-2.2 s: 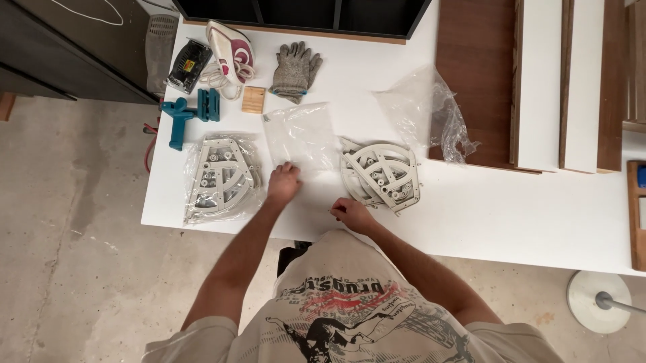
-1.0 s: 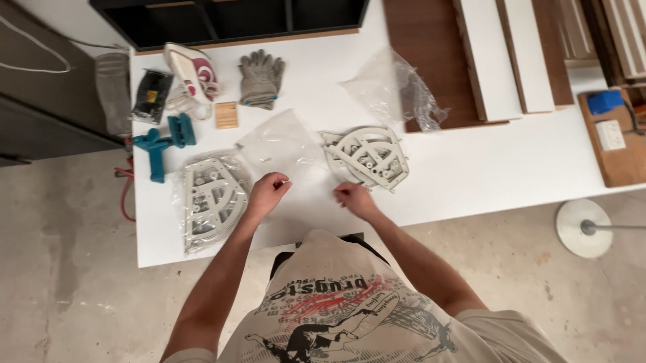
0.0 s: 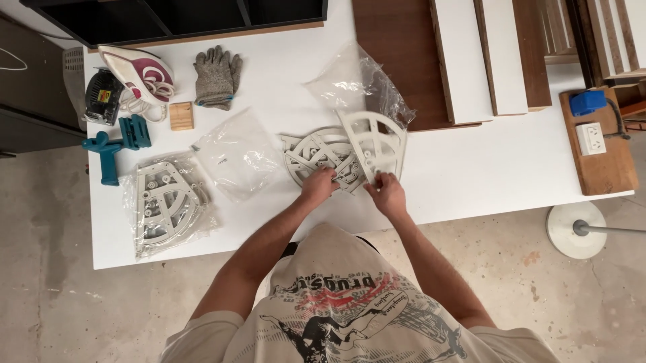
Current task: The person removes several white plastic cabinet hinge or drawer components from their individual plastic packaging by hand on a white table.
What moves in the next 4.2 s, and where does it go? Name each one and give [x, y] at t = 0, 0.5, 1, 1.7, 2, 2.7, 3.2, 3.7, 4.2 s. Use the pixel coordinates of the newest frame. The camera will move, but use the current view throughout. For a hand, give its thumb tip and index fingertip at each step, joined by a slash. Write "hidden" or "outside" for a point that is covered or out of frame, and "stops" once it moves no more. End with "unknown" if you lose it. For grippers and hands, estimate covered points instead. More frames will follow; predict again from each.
clear plastic bag with small pins: [238, 154] [238, 154] [238, 154] [231, 152] [221, 155] stops
white plastic fan-shaped hinge: [376, 144] [393, 161] [392, 167] stops
white plastic fan-shaped hinge: [168, 205] [168, 205] [168, 205] [168, 205] [168, 205] [170, 199] [145, 216] [244, 197] [263, 182]
clear plastic packaging bag: [170, 203] [170, 203] [170, 203] [170, 203] [170, 203] [175, 200] [160, 205] [242, 191] [264, 177]
left hand: [338, 184]/[334, 176] [338, 178]/[335, 176] [328, 196]/[324, 192] [246, 181]/[245, 179] [237, 186]/[235, 183] [133, 206]/[132, 206] [146, 198]/[145, 199] [231, 174]/[233, 170] [241, 165]/[250, 166]
right hand: [367, 187]/[377, 182] [371, 194]/[385, 191] [328, 191]/[328, 191] [260, 196]/[262, 199] [236, 170]/[236, 168] [267, 222]/[267, 222] [226, 187]/[226, 151] [254, 189]/[257, 176] [289, 177]/[289, 172]

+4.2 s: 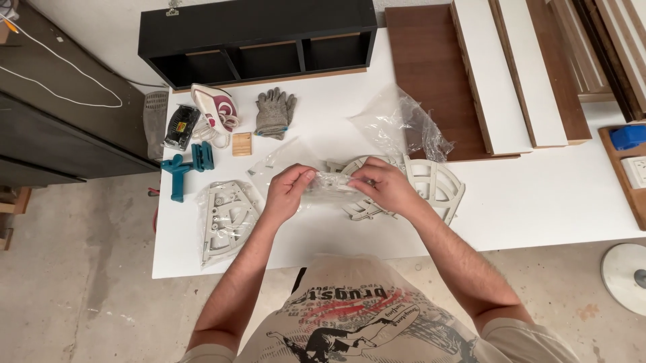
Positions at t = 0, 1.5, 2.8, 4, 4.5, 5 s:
white plastic fan-shaped hinge: [328, 189] [325, 198] [271, 237] [328, 206] [337, 194] [328, 186]
clear plastic packaging bag: [328, 185] [332, 184] [264, 218] [326, 196] [336, 214] [331, 192]
left hand: [310, 172]/[317, 174] [334, 165]/[332, 177] [248, 183]/[254, 184] [331, 190]/[336, 180] [331, 209]/[331, 204] [290, 203]/[294, 190]
right hand: [353, 183]/[353, 179] [352, 195]/[354, 202] [406, 179]/[407, 176] [338, 189]/[342, 186] [346, 215]/[359, 207] [375, 198]/[369, 201]

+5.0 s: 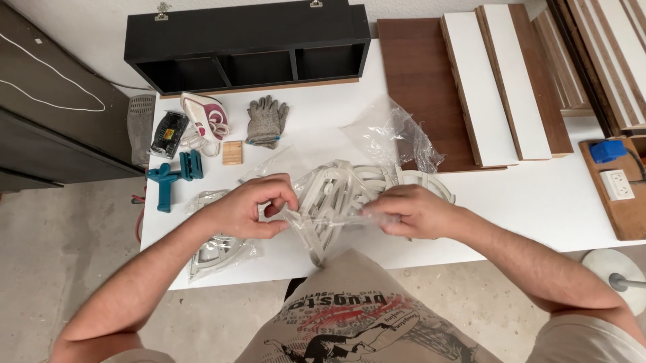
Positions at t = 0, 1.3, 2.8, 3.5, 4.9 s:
white plastic fan-shaped hinge: [325, 207] [327, 177] [376, 197] stops
clear plastic packaging bag: [328, 212] [333, 172] [290, 202] [288, 205] [241, 191]
left hand: [287, 224]/[291, 211] [282, 179]/[292, 195] [245, 208]/[249, 209] [261, 232]/[253, 223] [199, 223]/[195, 199]
right hand: [374, 220]/[367, 222] [359, 167]/[364, 173] [409, 202]/[414, 212] [385, 160]/[398, 144] [295, 205]/[308, 214]

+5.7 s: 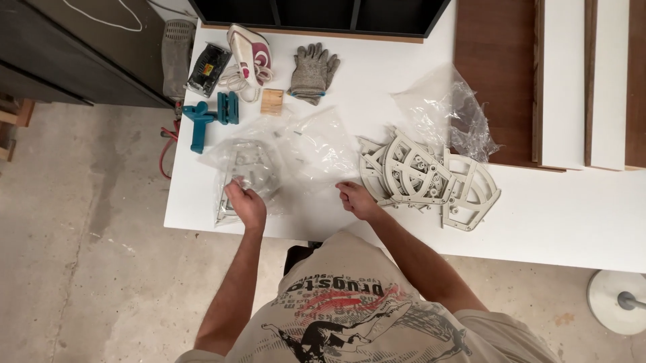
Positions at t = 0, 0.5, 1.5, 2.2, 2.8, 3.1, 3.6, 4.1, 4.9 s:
clear plastic packaging bag: [257, 156] [285, 146] [319, 140] [418, 172] [491, 153] [521, 159] [529, 167] [481, 190] [494, 145]
crumpled clear plastic bag: [473, 131] [473, 131] [473, 131] [473, 131] [493, 137] [531, 149] [555, 160] [486, 189] [512, 140]
empty clear plastic bag: [434, 104] [434, 104] [434, 104] [434, 104] [434, 104] [434, 104] [440, 113] [437, 110] [432, 143]
left hand: [245, 190]/[244, 179] [319, 184]/[312, 178] [305, 160]/[310, 151] [382, 178]/[386, 176] [442, 146]/[439, 143] [479, 150]/[479, 133] [461, 158]/[459, 147] [465, 132]/[458, 131] [461, 137]/[459, 124]
right hand: [340, 184]/[336, 186] [333, 171]/[330, 172] [360, 173]/[343, 170] [420, 179]/[425, 171] [501, 144]/[503, 142] [511, 158]/[518, 151] [530, 169]/[531, 163] [476, 196]/[476, 209] [472, 162]/[472, 149]

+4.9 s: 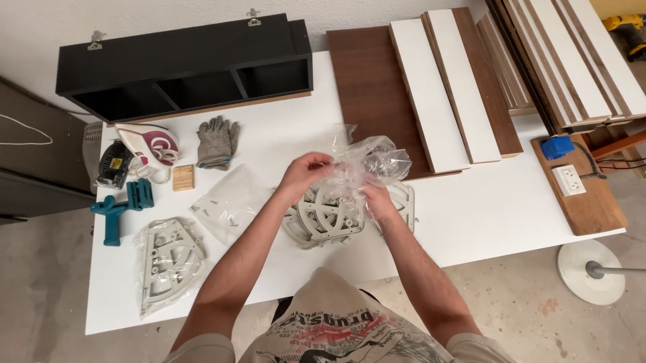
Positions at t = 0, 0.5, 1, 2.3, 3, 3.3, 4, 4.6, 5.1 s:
clear plastic packaging bag: [368, 169] [327, 199] [300, 219] [281, 265] [286, 243] [283, 246] [287, 235] [300, 217] [307, 217]
crumpled clear plastic bag: [382, 161] [340, 189] [309, 215] [286, 267] [290, 247] [289, 250] [293, 239] [304, 218] [311, 219]
empty clear plastic bag: [341, 176] [315, 196] [305, 207] [278, 222] [289, 210] [290, 210] [289, 212] [296, 206] [286, 217]
left hand: [332, 170]/[330, 159] [289, 182]/[288, 172] [280, 212]/[282, 206] [272, 188]/[274, 190] [277, 206]/[276, 207] [279, 208]/[279, 207] [278, 214]/[280, 202] [277, 208]/[274, 203] [258, 193]/[259, 194]
right hand: [354, 188]/[353, 177] [326, 202]/[322, 188] [302, 219]/[293, 196] [285, 249]/[282, 237] [289, 226]/[283, 206] [290, 233]/[283, 213] [286, 225]/[280, 206] [297, 216]/[304, 202] [320, 208]/[321, 204]

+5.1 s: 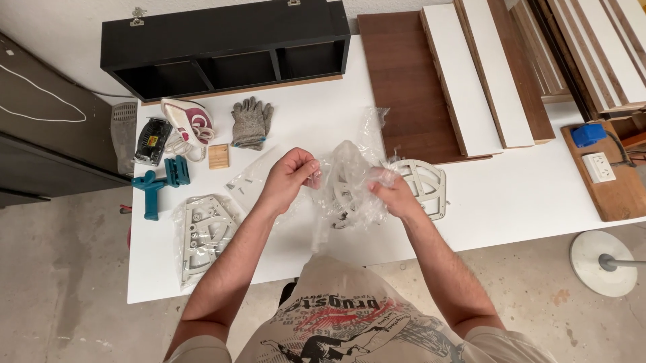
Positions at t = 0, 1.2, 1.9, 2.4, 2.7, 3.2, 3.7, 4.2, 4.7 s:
clear plastic packaging bag: [361, 190] [332, 148] [328, 144] [325, 140] [324, 138] [358, 118] [362, 132] stops
crumpled clear plastic bag: [363, 192] [332, 148] [328, 144] [325, 140] [324, 138] [358, 118] [362, 132] stops
empty clear plastic bag: [335, 192] [327, 158] [328, 175] [323, 144] [320, 138] [358, 116] [360, 131] stops
white hinge in clear bag: [207, 238] [207, 238] [207, 238] [207, 238] [207, 238] [207, 238] [207, 238] [209, 230] [245, 185]
left hand: [317, 164]/[317, 165] [351, 198]/[358, 198] [307, 160]/[312, 155] [304, 154]/[309, 139] [355, 160]/[365, 139] [363, 144]/[376, 127] [215, 224]/[205, 225] [180, 240]/[177, 243] [206, 206]/[200, 208]
right hand: [371, 182]/[370, 179] [356, 143]/[353, 139] [344, 156]/[337, 150] [356, 126]/[355, 120] [331, 149]/[325, 140] [363, 141]/[361, 130] [359, 223]/[355, 222] [315, 231]/[317, 232] [280, 215]/[286, 201]

